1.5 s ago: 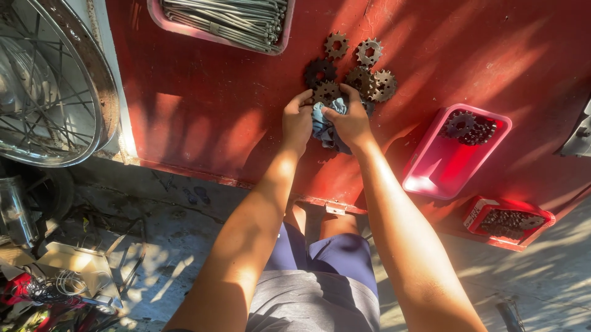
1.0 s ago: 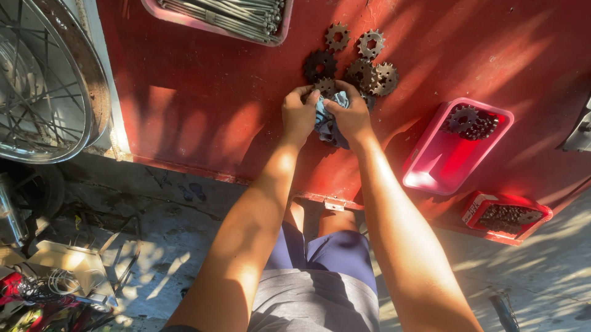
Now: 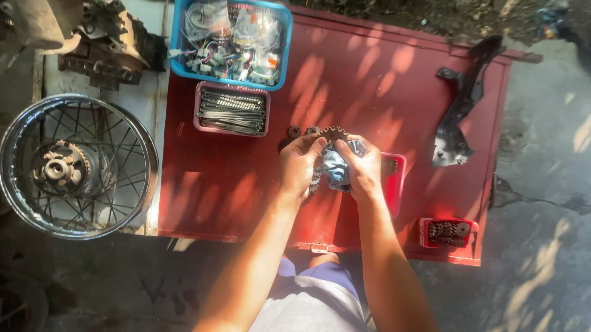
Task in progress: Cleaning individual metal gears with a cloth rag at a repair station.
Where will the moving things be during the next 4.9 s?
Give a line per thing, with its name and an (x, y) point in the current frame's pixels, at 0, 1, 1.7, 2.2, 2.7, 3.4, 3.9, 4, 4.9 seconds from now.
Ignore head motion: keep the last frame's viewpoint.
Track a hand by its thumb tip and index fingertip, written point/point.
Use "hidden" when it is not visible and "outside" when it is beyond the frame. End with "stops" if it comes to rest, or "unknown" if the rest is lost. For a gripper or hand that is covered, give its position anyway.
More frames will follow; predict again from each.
rusty metal sprocket gear: (332, 137) (423, 193) (441, 214) (403, 211) (367, 221) (353, 210) hidden hidden hidden
blue cloth rag: (337, 166) (426, 236) (442, 256) (400, 257) (387, 247) (386, 291) (352, 230) (342, 204) (357, 247)
left hand: (324, 137)/(321, 135) (410, 192)/(400, 177) (420, 213)/(417, 200) (386, 199)/(386, 181) (389, 256)/(369, 191) (354, 223)/(349, 175) (342, 202)/(350, 169) (329, 198)/(345, 165) (346, 186)/(352, 184)
right hand: (333, 141)/(339, 141) (423, 209)/(432, 205) (441, 231)/(449, 225) (398, 228)/(409, 228) (375, 228)/(380, 233) (366, 286)/(383, 254) (352, 250)/(358, 229) (341, 222)/(343, 201) (342, 252)/(361, 250)

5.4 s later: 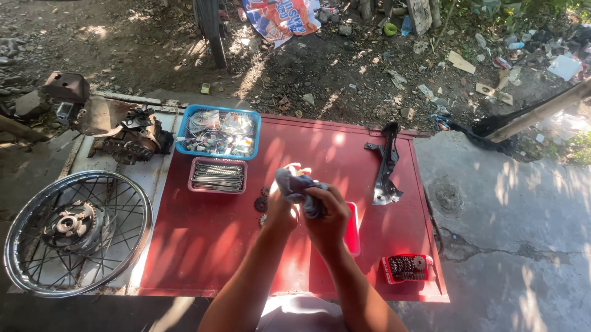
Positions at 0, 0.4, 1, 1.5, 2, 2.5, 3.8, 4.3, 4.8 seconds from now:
rusty metal sprocket gear: hidden hidden (308, 181) (310, 187) (310, 187) hidden hidden (321, 194) (323, 188)
blue cloth rag: (301, 190) (320, 182) (325, 174) (343, 178) (347, 172) (310, 195) (327, 183) (357, 183) (346, 192)
left hand: (296, 169)/(299, 168) (309, 179)/(317, 180) (314, 181)/(310, 166) (321, 191)/(317, 172) (325, 190)/(319, 171) (311, 181)/(310, 168) (321, 184)/(319, 170) (343, 199)/(339, 179) (346, 193)/(341, 172)
right hand: (302, 199)/(303, 192) (322, 186)/(325, 186) (319, 184)/(325, 174) (361, 179)/(362, 159) (347, 180)/(349, 159) (315, 196)/(310, 182) (324, 188)/(328, 181) (357, 183)/(366, 170) (345, 195)/(342, 181)

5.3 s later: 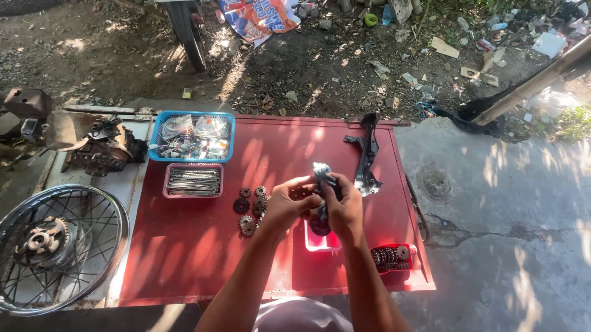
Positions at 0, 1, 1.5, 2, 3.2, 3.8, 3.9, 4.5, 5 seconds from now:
rusty metal sprocket gear: (304, 193) (296, 198) (260, 195) (252, 186) (249, 185) (255, 183) (251, 180) (248, 189) (246, 190)
blue cloth rag: (323, 194) (312, 170) (271, 181) (293, 181) (264, 184) (272, 184) (267, 188) (266, 197) (263, 195)
left hand: (324, 198)/(317, 178) (306, 189)/(302, 180) (274, 192)/(275, 183) (252, 188)/(258, 169) (267, 188)/(266, 166) (274, 190)/(272, 163) (270, 195)/(270, 163) (265, 206)/(269, 176) (264, 202)/(265, 173)
right hand: (321, 187)/(317, 180) (310, 193)/(308, 179) (273, 180)/(274, 163) (297, 176)/(310, 161) (258, 175)/(258, 175) (265, 177)/(266, 174) (263, 183)/(263, 178) (266, 189)/(262, 183) (259, 192)/(255, 187)

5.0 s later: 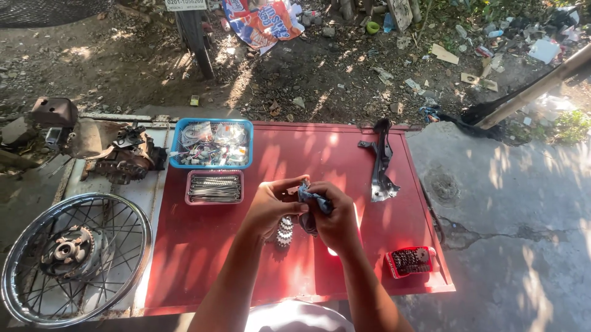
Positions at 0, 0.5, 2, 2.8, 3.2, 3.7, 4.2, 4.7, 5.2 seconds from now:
rusty metal sprocket gear: (291, 196) (292, 192) (290, 187) (291, 187) (296, 185) (292, 185) (292, 185) (291, 193) (291, 192)
blue cloth rag: (312, 201) (314, 198) (310, 198) (312, 192) (319, 187) (313, 188) (313, 193) (315, 194) (316, 197)
left hand: (312, 208)/(307, 179) (311, 204)/(306, 177) (307, 197)/(300, 173) (307, 199)/(300, 171) (306, 197)/(300, 172) (303, 194)/(299, 172) (305, 192)/(300, 171) (307, 200)/(304, 178) (309, 202)/(306, 181)
right hand: (307, 198)/(304, 194) (309, 195)/(307, 190) (304, 196)/(305, 190) (303, 195)/(308, 186) (307, 191)/(308, 190) (310, 192)/(311, 184) (306, 198)/(305, 186) (303, 200)/(305, 186) (303, 197)/(304, 196)

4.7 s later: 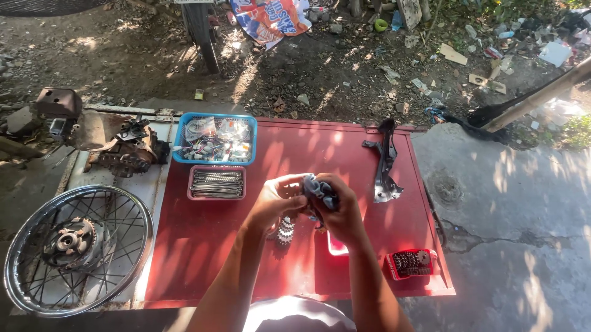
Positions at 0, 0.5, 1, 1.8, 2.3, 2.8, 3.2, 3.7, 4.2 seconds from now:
rusty metal sprocket gear: (294, 191) (294, 190) (295, 193) (310, 187) (316, 186) (307, 181) (305, 182) (302, 190) (302, 189)
blue cloth rag: (319, 194) (319, 197) (321, 194) (328, 192) (332, 191) (334, 186) (330, 190) (327, 188) (324, 188)
left hand: (310, 199)/(308, 176) (312, 201)/(309, 180) (313, 203)/(310, 179) (314, 198)/(311, 179) (312, 194)/(310, 181) (307, 184)/(302, 175) (310, 187)/(304, 174) (318, 193)/(309, 175) (318, 190)/(310, 178)
right hand: (306, 199)/(309, 185) (306, 196)/(307, 194) (307, 192)/(308, 194) (318, 186)/(322, 188) (319, 184)/(321, 185) (314, 184)/(320, 187) (306, 191)/(317, 191) (312, 190)/(317, 189) (311, 188)/(314, 188)

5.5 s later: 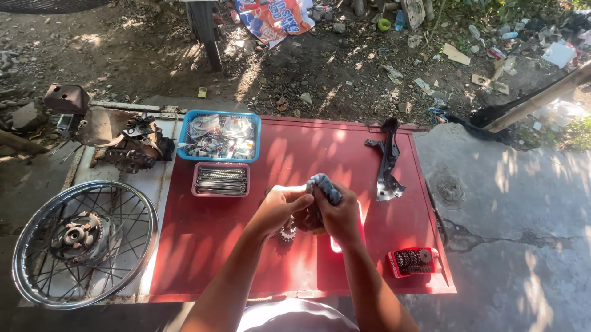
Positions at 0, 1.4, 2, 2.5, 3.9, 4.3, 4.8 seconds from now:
rusty metal sprocket gear: hidden (285, 192) (284, 194) (297, 193) hidden (299, 194) (291, 189)
blue cloth rag: (321, 193) (298, 201) (299, 208) (314, 208) (343, 200) (314, 192) (309, 199)
left hand: (314, 199)/(317, 193) (293, 207)/(291, 195) (289, 200)/(292, 187) (299, 197)/(302, 188) (330, 209)/(326, 197) (307, 204)/(308, 196) (293, 194)/(296, 187)
right hand: (308, 188)/(315, 204) (284, 200)/(289, 208) (282, 208)/(289, 219) (297, 206)/(303, 214) (328, 197)/(330, 205) (305, 191)/(308, 202) (293, 200)/(296, 206)

